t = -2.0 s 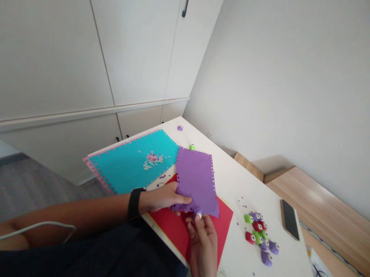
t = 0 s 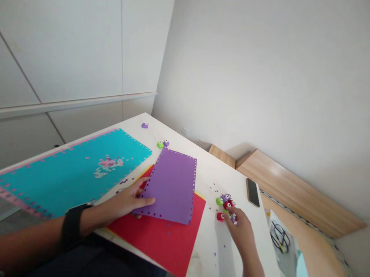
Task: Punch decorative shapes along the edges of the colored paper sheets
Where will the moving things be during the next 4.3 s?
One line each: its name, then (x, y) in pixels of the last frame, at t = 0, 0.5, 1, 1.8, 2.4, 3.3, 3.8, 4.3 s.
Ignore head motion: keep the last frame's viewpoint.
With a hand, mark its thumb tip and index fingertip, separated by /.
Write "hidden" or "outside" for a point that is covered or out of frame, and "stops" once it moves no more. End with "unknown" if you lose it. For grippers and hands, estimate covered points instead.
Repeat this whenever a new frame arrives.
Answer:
purple paper sheet: (170, 185) (173, 185) (176, 181) (174, 178) (172, 178) (177, 182) stops
red craft punch: (220, 217) (215, 211) (173, 221) (173, 214) (173, 212) (174, 211) stops
left hand: (157, 197)/(157, 180) (160, 199)/(163, 196) (167, 202)/(165, 202) (170, 200)/(168, 203) (170, 199)/(167, 206) (170, 204)/(161, 214) stops
right hand: (227, 213)/(226, 210) (211, 215)/(213, 209) (179, 224)/(178, 217) (175, 219)/(179, 211) (173, 217)/(178, 210) (176, 215)/(173, 214) (177, 212)/(175, 212) (176, 212)/(175, 210)

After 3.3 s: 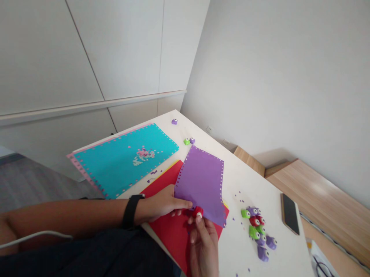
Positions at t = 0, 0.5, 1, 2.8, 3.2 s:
purple paper sheet: (202, 182) (201, 182) (201, 183) (191, 196) (197, 187)
red craft punch: (198, 212) (198, 212) (199, 212) (199, 146) (199, 146)
left hand: (194, 204)/(185, 211) (194, 205)/(186, 211) (194, 205)/(187, 212) (185, 213)/(177, 213) (184, 200)/(178, 200)
right hand: (199, 217)/(196, 215) (201, 215)/(198, 213) (200, 214)/(198, 211) (211, 149)/(215, 143) (253, 215)/(247, 204)

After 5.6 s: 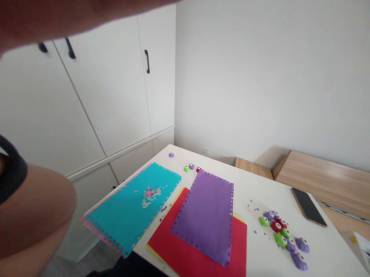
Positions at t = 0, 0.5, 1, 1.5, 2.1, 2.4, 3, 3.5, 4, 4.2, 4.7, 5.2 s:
purple paper sheet: (208, 213) (208, 213) (208, 213) (211, 213) (208, 215) (210, 210) (208, 195) (210, 188) (210, 183) stops
green craft punch: (264, 221) (264, 221) (264, 221) (264, 219) (229, 245) (228, 245) (216, 244) (218, 235) stops

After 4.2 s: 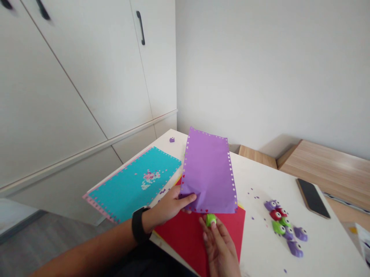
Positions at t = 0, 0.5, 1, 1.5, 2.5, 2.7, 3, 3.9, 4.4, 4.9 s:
purple paper sheet: (208, 171) (207, 171) (207, 170) (209, 172) (212, 176) (212, 175) (212, 175) (209, 211) (208, 229) (215, 216)
green craft punch: (210, 220) (212, 220) (210, 221) (211, 220) (211, 220) (211, 219) (211, 219) (241, 172) (205, 157) (205, 156)
left hand: (198, 196)/(197, 196) (198, 197)/(196, 197) (198, 199)/(198, 197) (198, 200)/(197, 203) (198, 202)/(198, 205) (199, 203)/(196, 209) (198, 204)/(196, 210) (191, 217)/(195, 212) (190, 230)/(194, 198) (192, 217)/(193, 191)
right hand: (213, 224)/(213, 218) (214, 224)/(215, 218) (211, 225)/(213, 218) (213, 224)/(216, 220) (212, 224)/(209, 227) (212, 222)/(210, 224) (212, 221)/(211, 231) (239, 171)/(240, 169) (202, 156)/(204, 154) (258, 166)/(256, 164)

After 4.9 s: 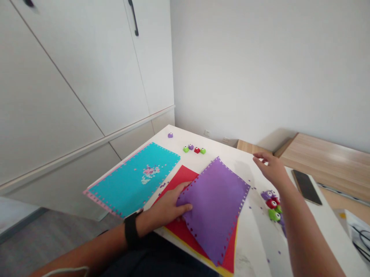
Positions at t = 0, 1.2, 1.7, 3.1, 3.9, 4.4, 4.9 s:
purple paper sheet: (214, 206) (212, 177) (211, 166) (209, 162) (224, 171) (218, 178) (217, 178)
purple craft punch: (266, 196) (265, 193) (263, 189) (225, 200) (226, 207) (228, 212) (224, 210)
left hand: (192, 207)/(193, 183) (200, 186)/(195, 180) (203, 179)/(199, 174) (203, 186)/(199, 174) (205, 188)/(209, 190) (218, 197)/(218, 202) (218, 200)/(217, 201)
right hand: (255, 158)/(253, 156) (262, 193)/(265, 193) (260, 190)/(262, 189) (219, 202)/(226, 200) (233, 196)/(236, 200) (233, 207)/(228, 204) (217, 212)/(221, 205)

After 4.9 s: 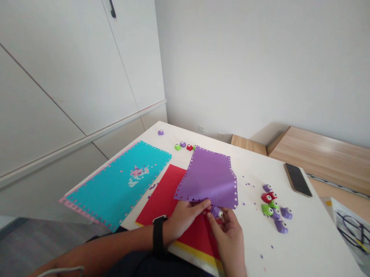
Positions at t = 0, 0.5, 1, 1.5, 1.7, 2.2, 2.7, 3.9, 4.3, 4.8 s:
left hand: (210, 201)/(210, 202) (209, 200)/(209, 199) (209, 200)/(210, 201) (209, 200)/(211, 199) (209, 201)/(211, 200) (208, 199)/(212, 199) (208, 201)/(211, 202) (208, 203)/(200, 223) (209, 202)/(196, 220) (208, 203)/(197, 221)
right hand: (210, 214)/(214, 206) (207, 213)/(215, 209) (207, 213)/(215, 210) (206, 212)/(216, 213) (206, 213)/(216, 213) (205, 214)/(216, 214) (207, 212)/(218, 212) (218, 209)/(214, 210) (218, 207)/(215, 212) (216, 205)/(215, 209)

